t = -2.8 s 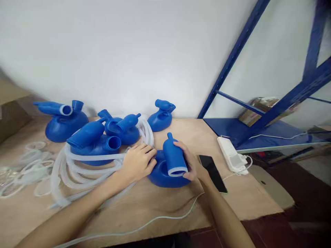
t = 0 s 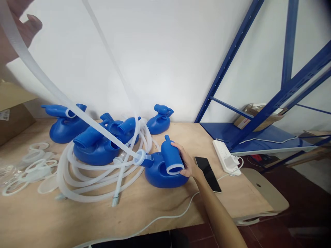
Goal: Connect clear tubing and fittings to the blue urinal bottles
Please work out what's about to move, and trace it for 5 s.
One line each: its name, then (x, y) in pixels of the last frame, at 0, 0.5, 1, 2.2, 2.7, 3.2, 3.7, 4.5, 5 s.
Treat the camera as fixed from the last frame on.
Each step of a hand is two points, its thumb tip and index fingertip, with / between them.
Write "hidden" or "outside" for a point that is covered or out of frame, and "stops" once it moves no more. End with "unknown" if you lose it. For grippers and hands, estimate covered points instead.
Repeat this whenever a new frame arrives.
clear tube with end fittings: hidden hidden (81, 149) hidden (111, 151) (148, 125) (141, 109) (141, 110) (145, 122)
right hand: (180, 175)/(171, 143) (179, 174)/(171, 143) (180, 174)/(171, 143) (182, 168)/(172, 142) (181, 168)/(172, 142) (182, 168)/(172, 142) (182, 170)/(171, 144) (182, 171)/(170, 145) (180, 168)/(171, 145)

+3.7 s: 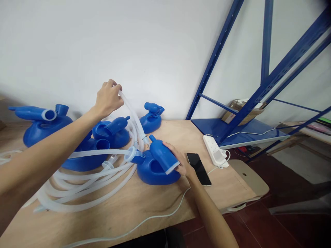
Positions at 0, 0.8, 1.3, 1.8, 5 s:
clear tube with end fittings: (129, 107) (129, 109) (134, 121) (135, 131) (140, 128)
left hand: (119, 95)/(122, 90) (119, 101)/(120, 95) (137, 128)/(140, 128) (140, 140)/(143, 142) (146, 147)/(137, 145)
right hand: (173, 168)/(161, 142) (172, 169)/(160, 144) (171, 166)/(161, 144) (168, 157)/(162, 144) unknown

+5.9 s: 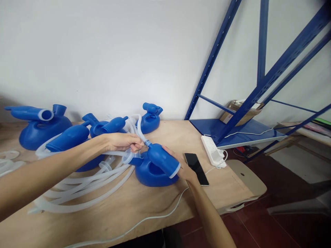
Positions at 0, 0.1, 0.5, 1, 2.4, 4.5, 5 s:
blue funnel cup with white rim: (163, 159) (164, 160) (163, 158) (163, 158) (162, 159) (153, 160) (158, 153)
clear tube with end fittings: (139, 127) (138, 127) (140, 126) (135, 135) (134, 133) (46, 155) (46, 155)
left hand: (145, 148)/(133, 144) (145, 148)/(133, 145) (145, 138)/(142, 142) (145, 141)/(148, 139) (145, 143)/(139, 143) unknown
right hand: (168, 162)/(160, 145) (168, 162)/(159, 145) (170, 161)/(161, 142) (170, 159)/(161, 144) (169, 161)/(162, 144) (151, 163)/(146, 147) (154, 157)/(156, 141)

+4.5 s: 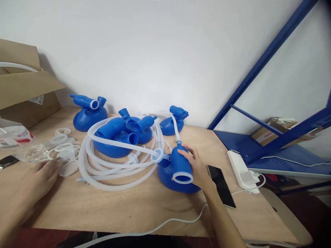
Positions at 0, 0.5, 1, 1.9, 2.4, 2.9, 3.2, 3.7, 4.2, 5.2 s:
blue funnel cup with white rim: (182, 164) (187, 159) (180, 160) (181, 153) (177, 157) (174, 144) (171, 140) (176, 142) (172, 139) (172, 131)
translucent lid with strap: (69, 168) (72, 167) (94, 169) (184, 154) (173, 154) (165, 137) (157, 133) (160, 137) (158, 133) (162, 129)
right hand: (178, 166)/(177, 150) (181, 161)/(187, 147) (174, 173)/(180, 148) (178, 148)/(169, 141) (174, 154)/(169, 154) (193, 130)/(169, 125) (161, 155)/(167, 124) (165, 157)/(170, 132) (163, 148)/(166, 127) (174, 140)/(175, 128)

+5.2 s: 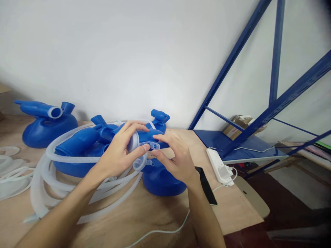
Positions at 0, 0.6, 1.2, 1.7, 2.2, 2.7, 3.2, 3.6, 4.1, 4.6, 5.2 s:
blue urinal bottle: (163, 180) (163, 180) (163, 180) (163, 180) (163, 180) (163, 180) (163, 180) (172, 187) (153, 181) (137, 81) (206, 130)
blue funnel cup with white rim: (149, 141) (149, 143) (149, 143) (148, 143) (150, 144) (151, 143) (165, 166) (174, 159) (172, 152) (193, 67) (232, 110)
clear tube with end fittings: (54, 157) (54, 157) (54, 157) (54, 157) (54, 157) (54, 157) (54, 157) (54, 157) (9, 158) outside (191, 43)
translucent lid with strap: (133, 143) (134, 144) (134, 146) (134, 147) (138, 148) (135, 143) (160, 175) (175, 172) (180, 169) (197, 74) (220, 114)
left hand: (151, 143)/(150, 133) (148, 143)/(149, 137) (150, 145)/(151, 139) (149, 143)/(148, 140) (151, 145)/(152, 139) (147, 148)/(152, 131) (158, 184)/(174, 170) (163, 174)/(187, 174) (141, 167)/(157, 148) (127, 170)/(145, 158) (126, 181)/(139, 157)
right hand: (151, 152)/(152, 137) (148, 156)/(149, 144) (154, 153)/(147, 146) (154, 153)/(146, 145) (159, 155)/(152, 137) (156, 164)/(151, 139) (180, 176)/(174, 162) (178, 174)/(176, 164) (171, 160)/(171, 149) (171, 89)/(171, 86) (219, 123)/(226, 124)

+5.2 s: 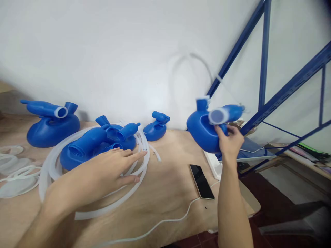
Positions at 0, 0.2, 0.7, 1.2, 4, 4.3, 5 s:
blue urinal bottle: (206, 131) (197, 145) (186, 143) (191, 147) stops
blue funnel cup with white rim: (228, 114) (202, 127) (191, 131) stops
clear tube with end fittings: (194, 55) (179, 92) (177, 97) stops
translucent lid with strap: (218, 116) (193, 128) (183, 131) stops
blue urinal bottle with funnel cup: (156, 128) (156, 128) (156, 128) (155, 128) (174, 156) (173, 161) (178, 173)
white plastic ring: (11, 150) (11, 150) (11, 150) (11, 150) hidden (63, 148) (156, 141)
left hand: (138, 175)/(148, 154) (138, 174)/(149, 152) (122, 159)/(118, 150) (113, 149)/(112, 138) unknown
right hand: (216, 125)/(222, 126) (199, 136)/(205, 137) (188, 134)/(194, 133) (151, 127)/(154, 122) (166, 144)/(172, 132) (164, 147)/(171, 134) (166, 166)/(170, 146)

